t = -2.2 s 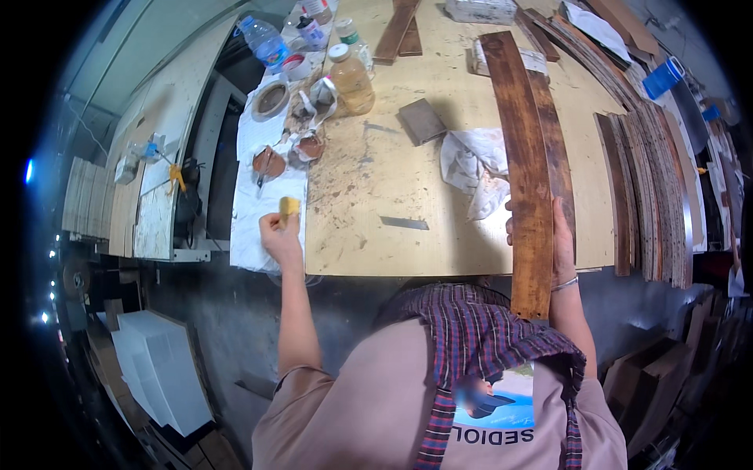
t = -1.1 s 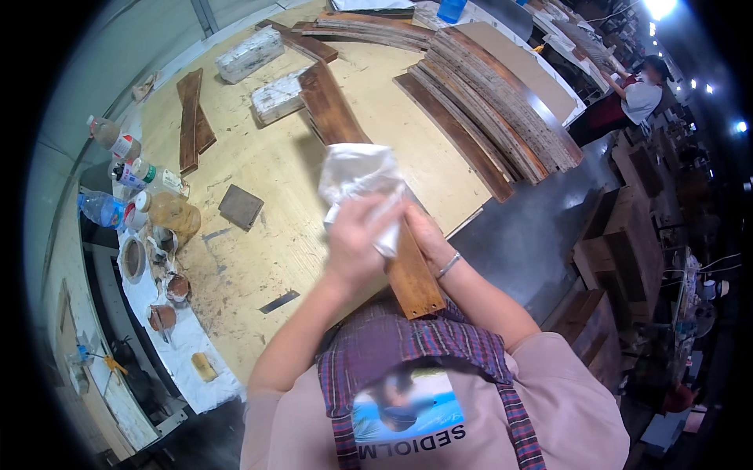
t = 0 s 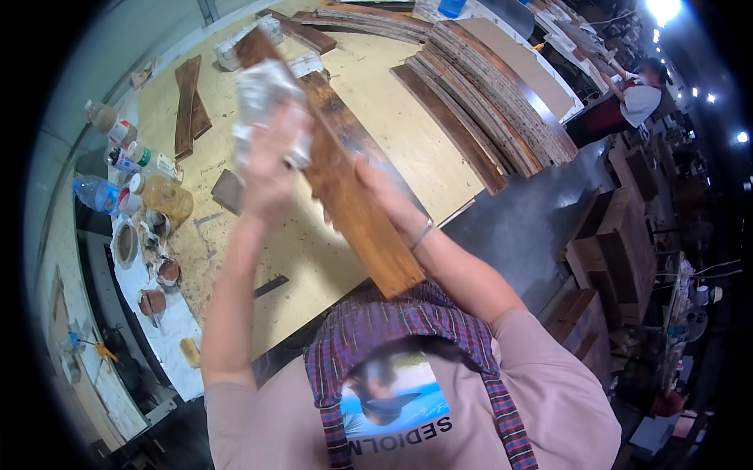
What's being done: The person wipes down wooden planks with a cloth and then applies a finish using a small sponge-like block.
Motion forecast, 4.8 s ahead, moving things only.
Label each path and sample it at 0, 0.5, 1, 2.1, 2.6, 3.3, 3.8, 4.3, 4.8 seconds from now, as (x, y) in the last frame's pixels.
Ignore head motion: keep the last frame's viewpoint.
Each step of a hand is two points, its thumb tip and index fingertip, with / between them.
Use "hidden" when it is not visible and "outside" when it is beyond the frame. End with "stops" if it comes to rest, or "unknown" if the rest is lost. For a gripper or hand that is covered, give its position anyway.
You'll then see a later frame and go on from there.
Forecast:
yellow sponge block: (191, 351) (191, 351) (191, 351) (191, 351) (191, 351) (191, 351) (191, 351) (183, 348) (280, 243)
white cloth: (271, 108) (291, 220) (239, 160) (334, 246) (296, 240) (272, 186) (253, 224) stops
brown wooden plank: (329, 170) (393, 126) (349, 207) (479, 130) (454, 126) stops
brown wooden plank: (356, 135) (356, 135) (356, 135) (356, 135) (388, 162) (348, 213) (408, 125) (317, 173) (302, 181)
left hand: (299, 161)/(312, 128) (289, 225)/(291, 196) (235, 125)/(229, 95) (311, 239)/(307, 226) (292, 231)/(278, 209) (264, 161)/(273, 134) (223, 259)/(211, 249) (190, 350)/(182, 352) (293, 253)/(272, 225)
right hand: (362, 154)/(331, 161) (409, 111)/(365, 126) (399, 251)/(374, 227) (430, 138)/(441, 137) (361, 182)/(372, 169) (408, 268)/(413, 233) (415, 228)/(411, 194) (348, 190)/(344, 175) (307, 178)/(305, 171)

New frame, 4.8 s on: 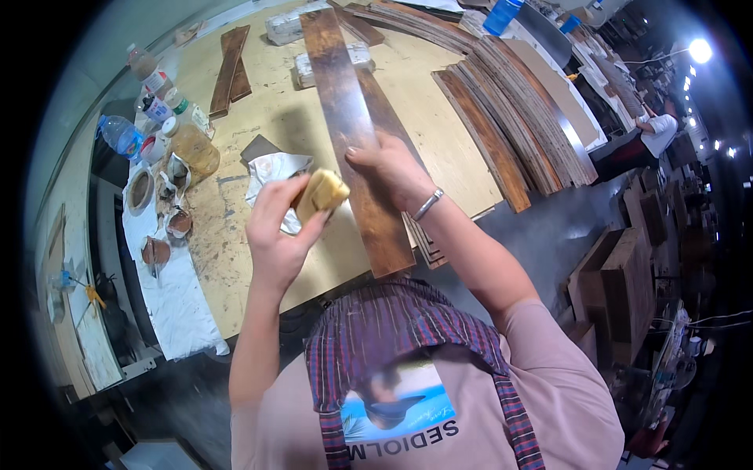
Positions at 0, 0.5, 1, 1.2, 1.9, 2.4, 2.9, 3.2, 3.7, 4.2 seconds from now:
yellow sponge block: (320, 195) (367, 247) (273, 99) (217, 88) (372, 217) (377, 108) (235, 94) (182, 248) (182, 260) (182, 260)
brown wooden plank: (354, 141) (374, 133) (348, 173) (352, 186) (435, 116) (383, 162) (364, 185) (382, 164) (338, 121) (389, 198)
left hand: (323, 215)/(310, 182) (360, 268)/(360, 236) (271, 115)/(259, 96) (226, 94)/(211, 85) (374, 240)/(366, 210) (374, 121)/(366, 100) (236, 107)/(224, 103) (189, 248)/(175, 246) (355, 160)/(349, 131) (372, 219)/(379, 172)
right hand: (349, 149)/(347, 144) (369, 137)/(366, 133) (372, 206)/(364, 199) (387, 225)/(377, 214) (446, 93)/(423, 115) (380, 149)/(373, 178) (398, 212)/(402, 249) (411, 189)/(413, 220) (366, 157)/(341, 179) (424, 209)/(410, 167)

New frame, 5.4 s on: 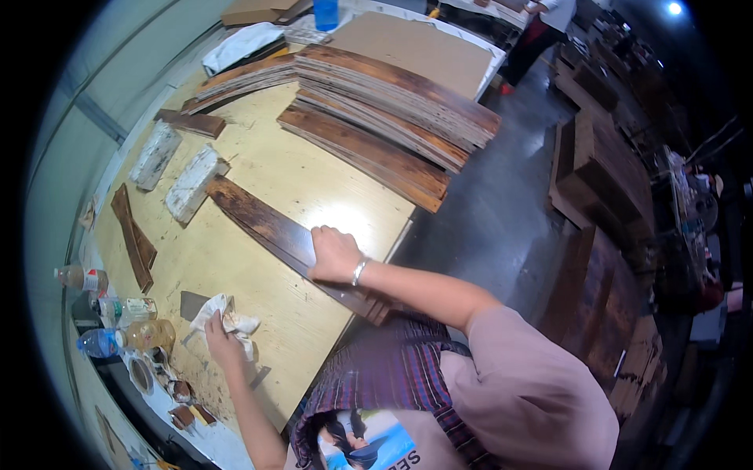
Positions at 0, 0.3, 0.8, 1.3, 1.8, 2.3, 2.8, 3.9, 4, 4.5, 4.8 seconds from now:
yellow sponge block: (204, 414) (204, 414) (204, 414) (204, 414) (204, 414) (204, 414) (204, 414) (198, 412) (201, 411) (206, 408) (252, 365)
white cloth: (227, 322) (287, 279) (168, 280) (256, 305) (180, 252) (233, 297) stops
brown wooden plank: (288, 241) (281, 243) (290, 270) (298, 222) (300, 291) (249, 233) (246, 265) (239, 216) (239, 220) (242, 269) (255, 258)
left hand: (229, 332)/(215, 313) (274, 309)/(272, 283) (161, 276)/(155, 256) (259, 317)/(255, 298) (158, 267)/(155, 245) (247, 272)/(255, 260) (233, 308)/(245, 301) (205, 413)/(200, 412) (206, 416)/(201, 416) (210, 415)/(211, 418) (265, 377)/(238, 364)
right hand: (313, 269)/(322, 243) (323, 282)/(329, 256) (342, 312)/(311, 282) (315, 233)/(293, 257) (350, 292)/(345, 307) (298, 306)/(287, 297) (291, 357)/(302, 356) (295, 313)/(289, 296) (293, 309)/(288, 293) (274, 312)/(285, 315) (271, 291)/(274, 297)

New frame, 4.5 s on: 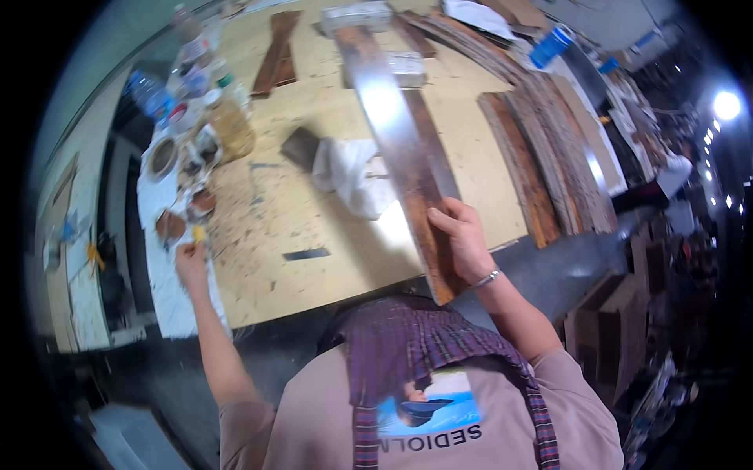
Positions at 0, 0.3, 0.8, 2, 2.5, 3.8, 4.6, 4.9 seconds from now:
yellow sponge block: (199, 235) (372, 232) (448, 250) (481, 234) (517, 272) (233, 209) hidden hidden
brown wooden plank: (404, 159) (437, 163) (453, 175) (524, 171) (519, 171) (469, 194) (557, 151) (530, 286)
left hand: (198, 244)/(194, 248) (361, 253)/(360, 220) (429, 261)/(441, 232) (453, 234)/(476, 216) (494, 280)/(514, 253) (242, 213)/(228, 205) (458, 210)/(476, 161) (444, 246)/(485, 229)
right hand: (428, 211)/(435, 221) (445, 195)/(441, 201) (453, 203)/(445, 204) (495, 187)/(490, 198) (484, 195)/(480, 209) (483, 272)/(478, 301) (470, 237)/(475, 232) (481, 272)/(490, 255)

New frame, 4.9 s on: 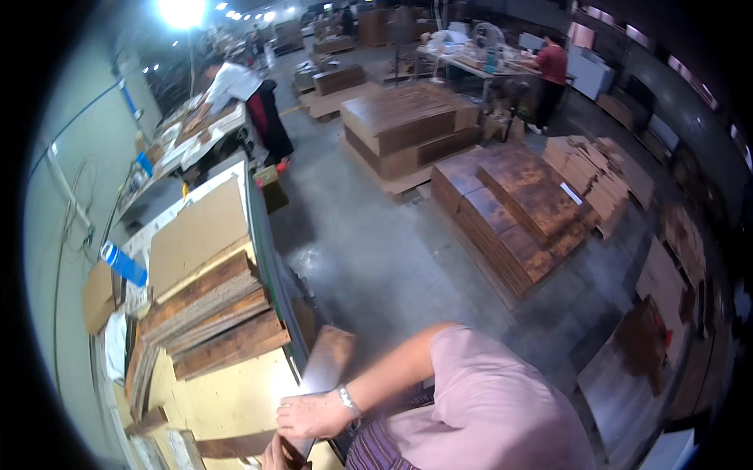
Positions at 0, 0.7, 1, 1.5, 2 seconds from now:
brown wooden plank: (308, 405) (222, 346) stops
brown wooden plank: (247, 446) (247, 446) (247, 446) (255, 427) (255, 443)
left hand: (300, 460)/(276, 436) outside outside outside (286, 451)/(269, 441)
right hand: (313, 434)/(295, 430) (234, 353)/(227, 343) (286, 448)/(277, 433) (284, 435)/(267, 415) (300, 458)/(283, 445)

